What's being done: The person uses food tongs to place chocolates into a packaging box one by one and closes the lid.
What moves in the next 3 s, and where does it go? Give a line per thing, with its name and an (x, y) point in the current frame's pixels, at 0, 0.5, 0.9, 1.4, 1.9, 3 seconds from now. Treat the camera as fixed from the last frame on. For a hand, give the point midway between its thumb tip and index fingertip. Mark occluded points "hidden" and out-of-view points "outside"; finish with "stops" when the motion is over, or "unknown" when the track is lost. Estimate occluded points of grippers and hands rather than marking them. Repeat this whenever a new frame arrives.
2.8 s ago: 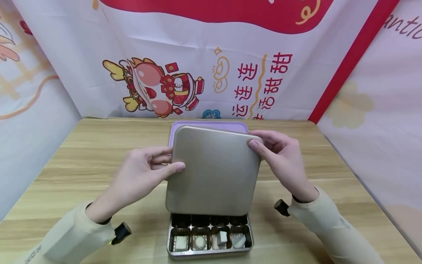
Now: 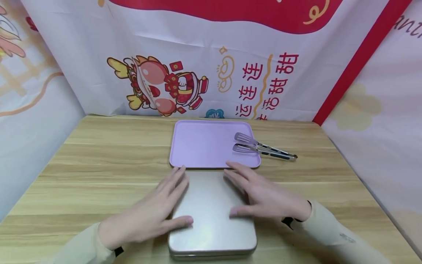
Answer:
left hand: (186, 195) (195, 216) (203, 236) (204, 237) (195, 201) (190, 181)
right hand: (224, 189) (229, 229) (226, 233) (222, 234) (232, 193) (232, 181)

